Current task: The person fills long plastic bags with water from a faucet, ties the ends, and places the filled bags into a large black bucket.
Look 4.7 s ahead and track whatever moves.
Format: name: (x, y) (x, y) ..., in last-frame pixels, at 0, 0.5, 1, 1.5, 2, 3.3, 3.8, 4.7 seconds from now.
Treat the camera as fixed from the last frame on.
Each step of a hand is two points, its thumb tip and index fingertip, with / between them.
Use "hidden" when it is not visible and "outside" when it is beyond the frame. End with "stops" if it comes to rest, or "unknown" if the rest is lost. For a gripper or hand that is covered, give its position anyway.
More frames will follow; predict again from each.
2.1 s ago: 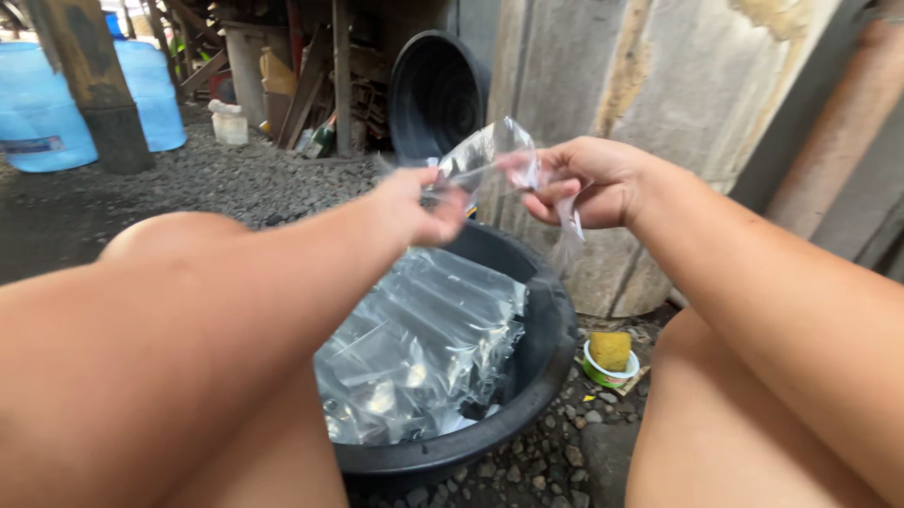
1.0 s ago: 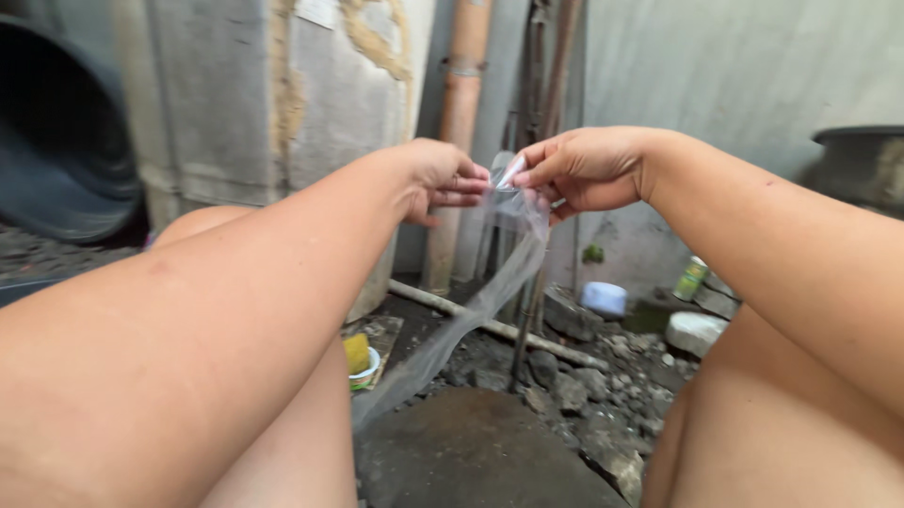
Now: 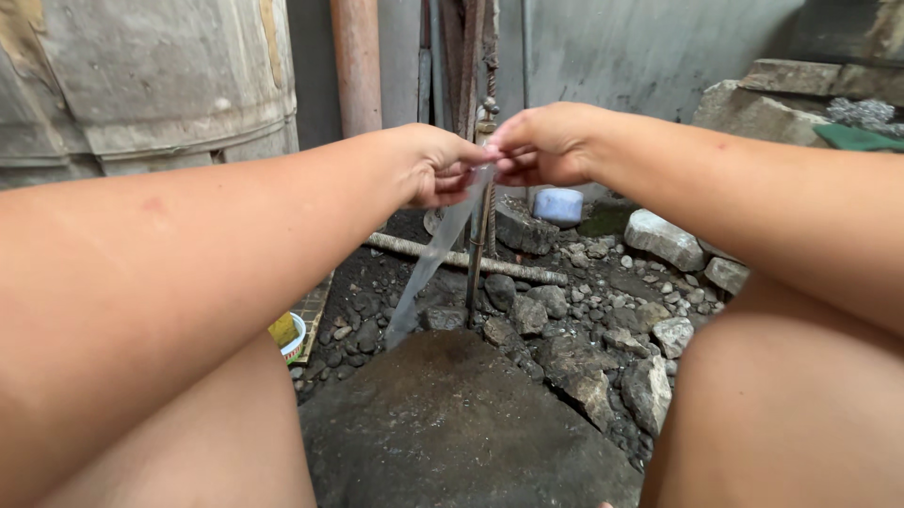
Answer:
long clear plastic bag: (435, 254) (454, 254) (469, 254) (471, 265) (478, 265) (478, 259) stops
left hand: (493, 154)/(479, 160) (468, 169)/(469, 165) (492, 158)/(491, 147) (490, 158)/(488, 147) (471, 168)/(469, 170) (484, 146)/(487, 148) stops
right hand: (489, 143)/(494, 143) (513, 164)/(500, 172) (504, 106)/(480, 100) (500, 162)/(510, 164) (504, 150)/(508, 149) (489, 112)/(498, 103) (476, 108)/(504, 104) (495, 110)/(486, 105)

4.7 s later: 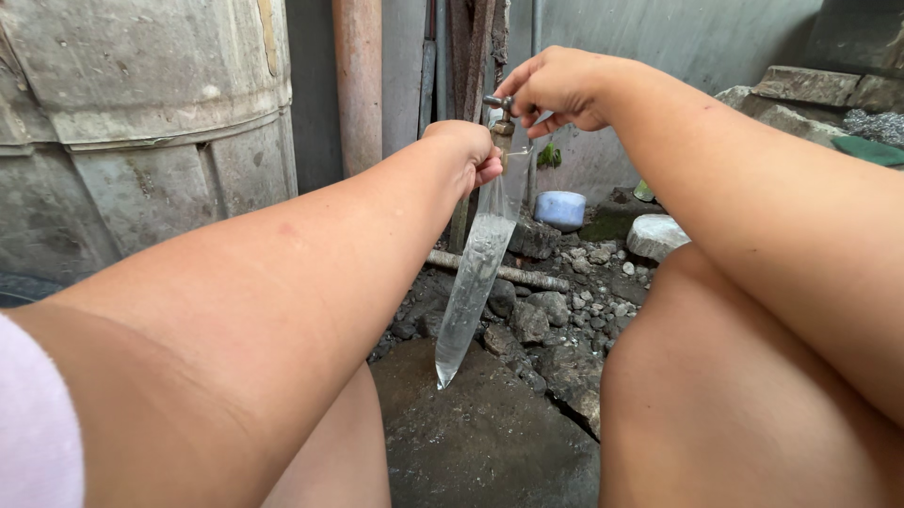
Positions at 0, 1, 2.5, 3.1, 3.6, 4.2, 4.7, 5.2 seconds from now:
long clear plastic bag: (476, 268) (472, 289) (472, 242) (500, 218) (516, 268) (471, 239) (448, 238) (453, 239)
left hand: (491, 147)/(496, 147) (491, 180)/(495, 177) (518, 72)/(517, 123) outside (589, 27)/(607, 58) (501, 23)/(529, 33) outside (383, 45)/(399, 45)
right hand: (510, 109)/(499, 102) (534, 118)/(532, 128) (513, 12)/outside outside unknown

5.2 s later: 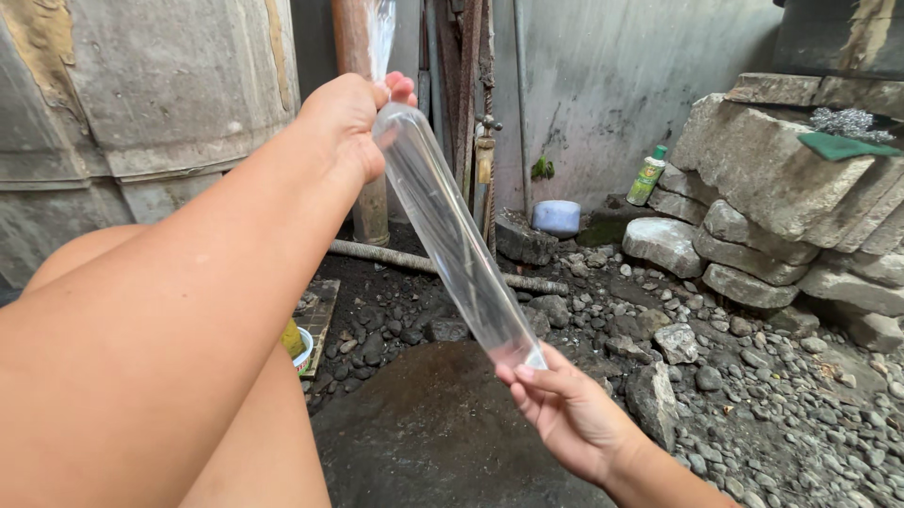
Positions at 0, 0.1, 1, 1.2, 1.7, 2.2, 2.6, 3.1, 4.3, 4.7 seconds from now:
long clear plastic bag: (452, 237) (448, 241) (471, 236) (463, 242) (470, 254) (475, 303) (500, 298) (554, 240) (729, 296) (512, 208)
left hand: (385, 83)/(397, 81) (385, 77)/(395, 74) (448, 71)/(450, 62) (423, 62)/(435, 63) (446, 82)/(455, 80) (499, 151)/(503, 141) (548, 96)/(556, 119) (629, 149)/(626, 146) (640, 23)/(629, 47) (513, 123)/(509, 109)
right hand: (521, 363)/(511, 338) (527, 362)/(503, 346) (489, 383)/(479, 355) (513, 374)/(485, 359) (501, 373)/(493, 391) (525, 136)/(491, 131) (610, 33)/(562, 59) (736, 155)/(706, 154) (642, 59)/(623, 60) (541, 96)/(524, 98)

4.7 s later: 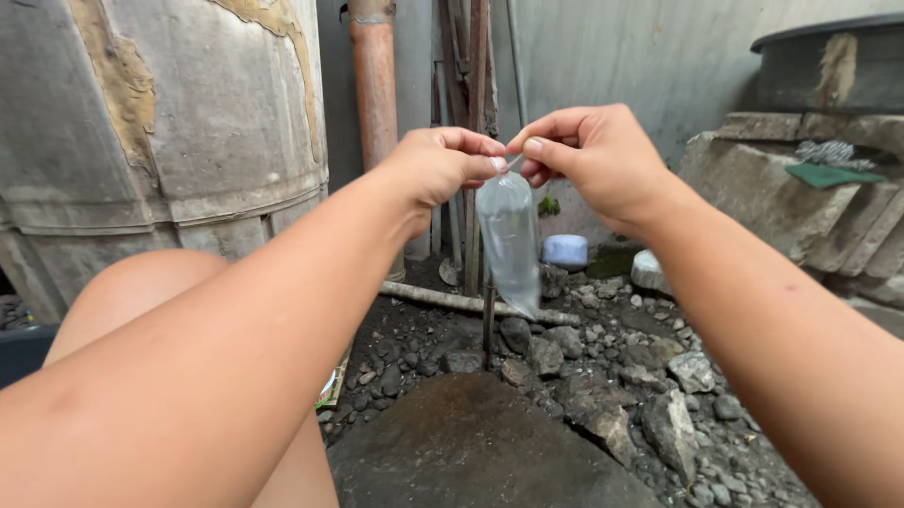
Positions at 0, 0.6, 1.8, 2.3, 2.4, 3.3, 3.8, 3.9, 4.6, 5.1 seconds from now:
long clear plastic bag: (510, 240) (422, 315) outside outside outside outside outside outside outside outside
left hand: (507, 168)/(503, 156) (419, 155)/(412, 140) outside outside outside outside outside outside outside outside
right hand: (528, 145)/(515, 147) (439, 110)/(426, 121) outside outside outside outside outside outside outside outside

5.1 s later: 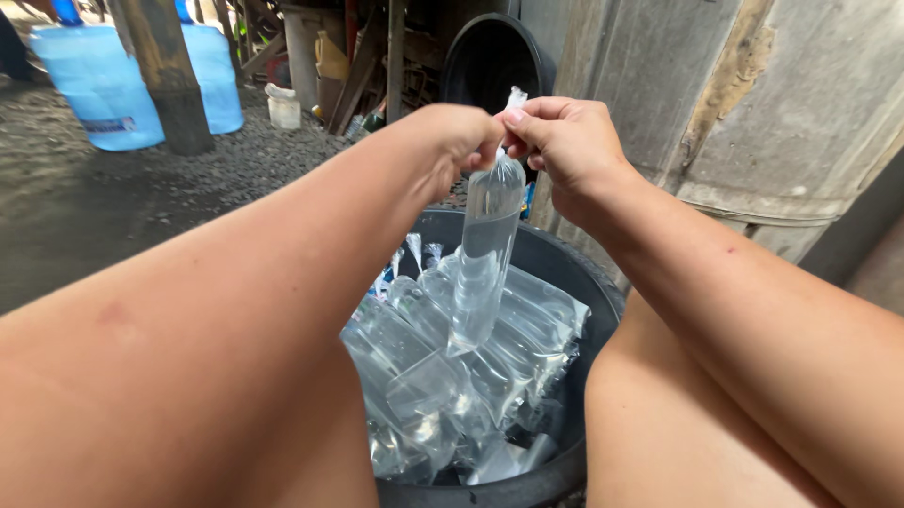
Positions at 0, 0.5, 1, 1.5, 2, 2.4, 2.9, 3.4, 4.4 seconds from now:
long clear plastic bag: (484, 251) (482, 246) (481, 252) (533, 227) (341, 350) (325, 384) stops
long clear plastic bag: (438, 399) (438, 399) (438, 399) (438, 399) (438, 399) (438, 399) (488, 373) (535, 292) (477, 307)
left hand: (488, 152)/(495, 146) (501, 161)/(512, 155) (516, 162)/(515, 174) (568, 255)/(555, 236) (359, 292)/(348, 311) (405, 338)/(369, 349) (478, 329)/(475, 333) (406, 183)/(438, 216) (499, 222)/(479, 226)
right hand: (509, 113)/(501, 123) (505, 111)/(496, 120) (551, 65)/(541, 71) (631, 15)/(633, 20) (523, 126)/(516, 113) (480, 160)/(470, 153) (476, 286)/(462, 270) (495, 241)/(473, 224) (483, 203)/(489, 201)

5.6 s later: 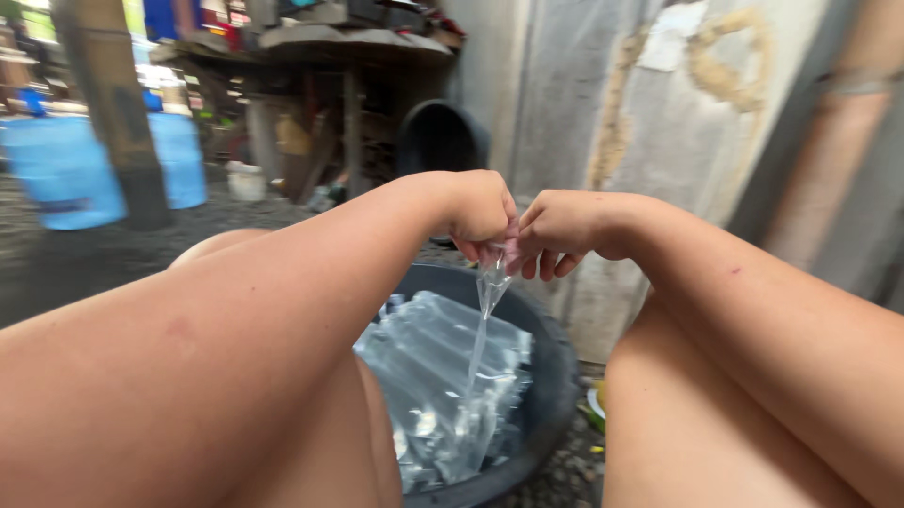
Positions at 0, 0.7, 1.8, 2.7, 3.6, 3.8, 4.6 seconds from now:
long clear plastic bag: (477, 353) (753, 409) outside outside outside outside (895, 493)
left hand: (502, 239)/(513, 250) (830, 309)/(823, 306) outside outside outside outside outside
right hand: (518, 250)/(516, 271) (850, 341)/(858, 348) outside outside outside outside outside

